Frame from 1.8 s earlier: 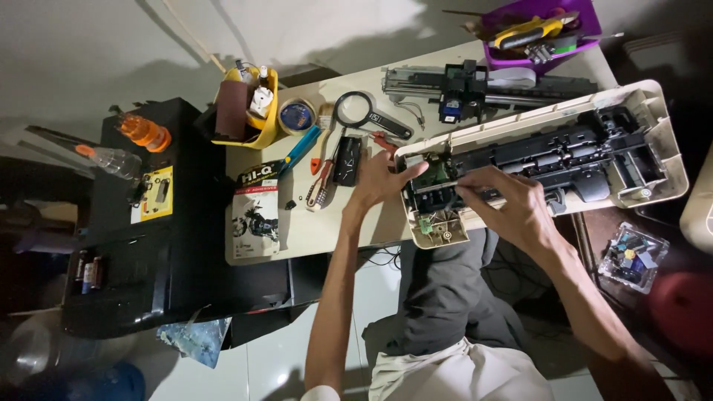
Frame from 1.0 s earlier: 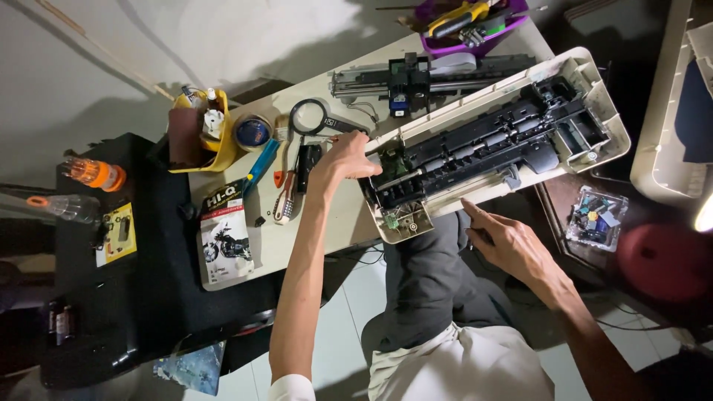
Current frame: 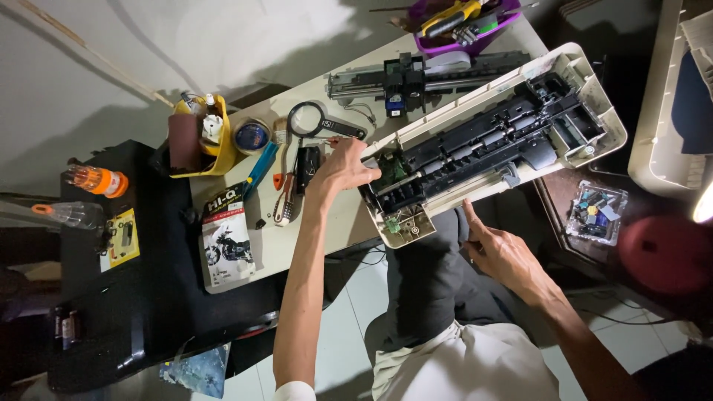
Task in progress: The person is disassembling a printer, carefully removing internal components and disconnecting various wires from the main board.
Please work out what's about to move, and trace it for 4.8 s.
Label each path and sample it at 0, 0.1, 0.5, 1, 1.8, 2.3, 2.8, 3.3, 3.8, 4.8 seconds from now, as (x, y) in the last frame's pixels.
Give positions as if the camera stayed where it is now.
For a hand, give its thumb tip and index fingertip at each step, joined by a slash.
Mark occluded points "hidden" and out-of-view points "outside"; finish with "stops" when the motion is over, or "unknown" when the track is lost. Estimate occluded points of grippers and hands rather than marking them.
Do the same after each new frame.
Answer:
open beige printer chassis with black rollers: (490, 145) (489, 146) (489, 144) (495, 142) (521, 143) (532, 142) (544, 140) (555, 137) (580, 145) (599, 157)
left hand: (381, 173)/(359, 171) (381, 175)/(359, 175) (381, 179)/(362, 182) (381, 181)/(367, 181) (381, 185)/(370, 182) (384, 182)/(373, 180) (394, 186)/(384, 168) (399, 193)/(387, 179) (407, 202)/(393, 196) (424, 219)/(407, 199)
right hand: (472, 254)/(466, 199) (470, 255)/(464, 200) (469, 256)/(465, 201) (468, 257)/(466, 201) (458, 254)/(464, 197) (461, 248)/(464, 197) (465, 242)/(467, 194) (476, 237)/(471, 202) (489, 240)/(478, 216) (506, 249)/(496, 227)

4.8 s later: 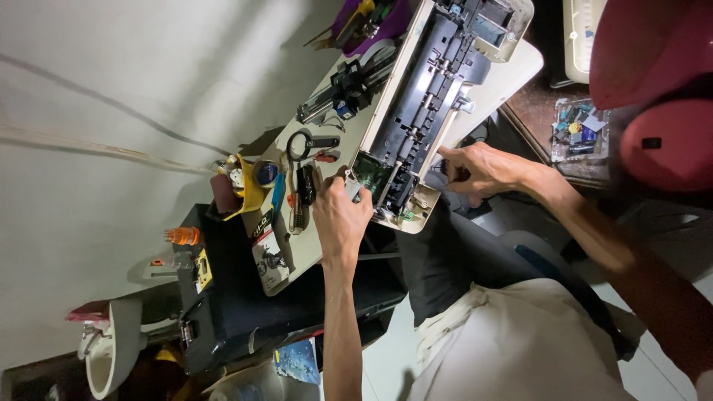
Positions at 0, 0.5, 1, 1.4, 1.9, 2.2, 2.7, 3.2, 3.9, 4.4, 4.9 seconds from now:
open beige printer chassis with black rollers: (435, 96) (437, 92) (437, 87) (431, 93) (430, 94) (428, 95) (411, 104) (401, 112) (407, 122) (417, 115) (399, 120)
left hand: (360, 194)/(347, 183) (360, 193)/(350, 192) (356, 187)/(347, 194) (353, 191)/(344, 193) (350, 195)/(339, 175) (350, 191)/(342, 184) (344, 187)/(340, 193) (342, 186)/(331, 197) (348, 176)/(328, 182) (353, 175)/(340, 176) (335, 172)/(334, 161)
right hand: (453, 197)/(445, 180) (451, 190)/(447, 176) (447, 192)/(433, 167) (442, 197)/(427, 154) (439, 198)/(423, 159) (440, 199)/(424, 161) (439, 202)/(430, 178) (431, 209)/(417, 177) (413, 226)/(417, 173) (410, 224)/(417, 175) (406, 223)/(410, 177)

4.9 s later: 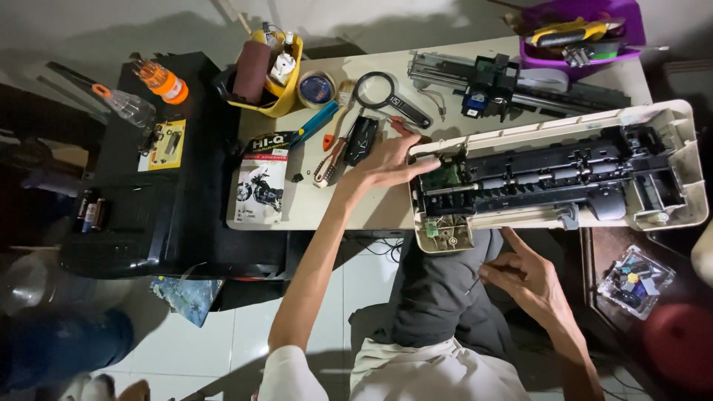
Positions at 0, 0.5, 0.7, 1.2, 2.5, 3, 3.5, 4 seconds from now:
thin metal spring wire: (474, 285) (476, 290) (474, 291) (472, 289) (484, 285) (486, 287) (461, 240) (434, 188)
left hand: (440, 168)/(419, 144) (420, 207)/(407, 151) (429, 205)/(406, 149) (428, 203)/(406, 154) (443, 222)/(431, 206) (445, 219)/(439, 216) stops
right hand: (482, 277)/(503, 228) (489, 273)/(502, 226) (488, 274)/(497, 227) (485, 274)/(497, 226) (490, 274)/(501, 226) (497, 273)/(503, 232) (496, 225)/(497, 213) (446, 191)/(442, 188)

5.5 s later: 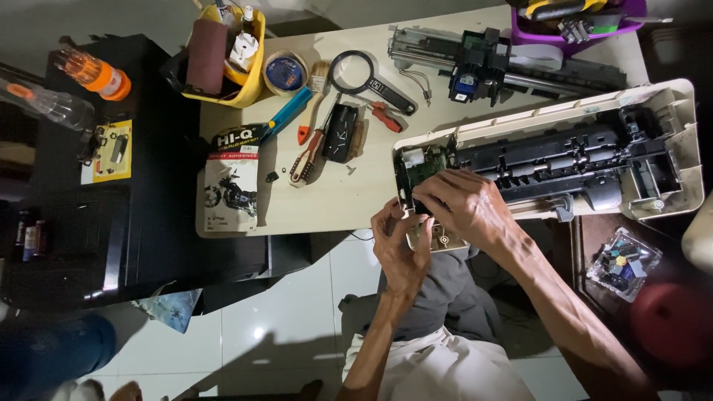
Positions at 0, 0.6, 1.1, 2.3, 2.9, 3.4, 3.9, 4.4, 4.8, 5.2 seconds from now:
right hand: (417, 195)/(418, 196) (417, 196)/(421, 198) (418, 198)/(423, 199) (421, 198)/(414, 197) (422, 196)/(429, 200) (416, 192)/(413, 190) (417, 200)/(414, 205) (426, 213)/(425, 212) (435, 214)/(428, 214) (438, 215)/(424, 207)

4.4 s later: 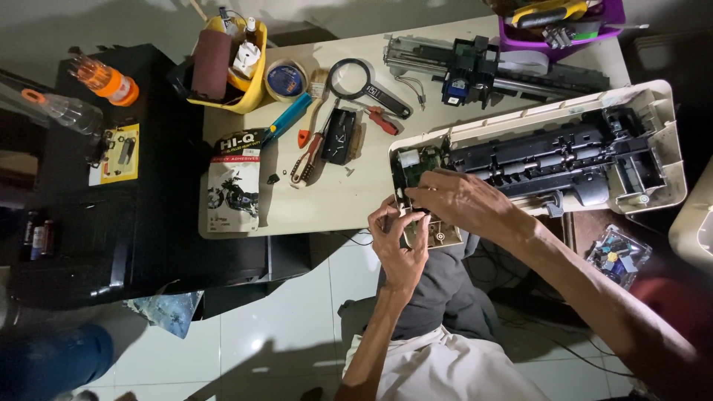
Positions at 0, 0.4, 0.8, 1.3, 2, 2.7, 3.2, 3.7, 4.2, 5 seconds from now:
right hand: (423, 209)/(422, 209) (432, 210)/(425, 211) (434, 212)/(420, 204) (440, 208)/(423, 197) (418, 199)/(419, 204) (419, 200)/(410, 198) (428, 199)/(414, 201) (434, 196)/(417, 200) (434, 196)/(418, 200) (420, 198)/(422, 198)

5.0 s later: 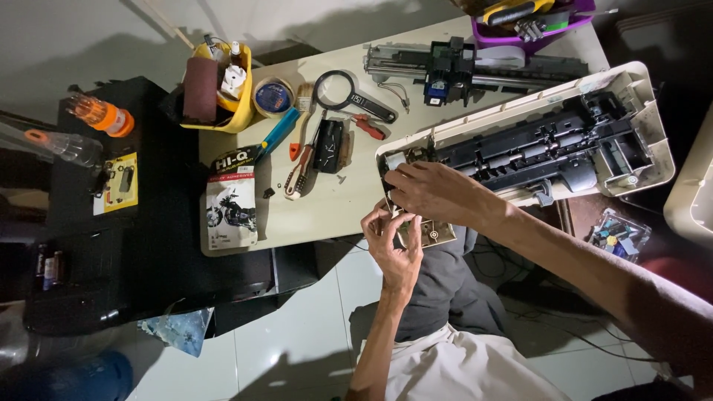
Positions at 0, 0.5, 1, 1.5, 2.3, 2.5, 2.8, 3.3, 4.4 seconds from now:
right hand: (410, 196)/(410, 196) (414, 198)/(413, 197) (417, 191)/(414, 194) (404, 191)/(405, 194) (402, 196)/(400, 194) (402, 196)/(401, 193) (409, 200)/(404, 198) (415, 212)/(409, 202) (405, 197)/(404, 194)

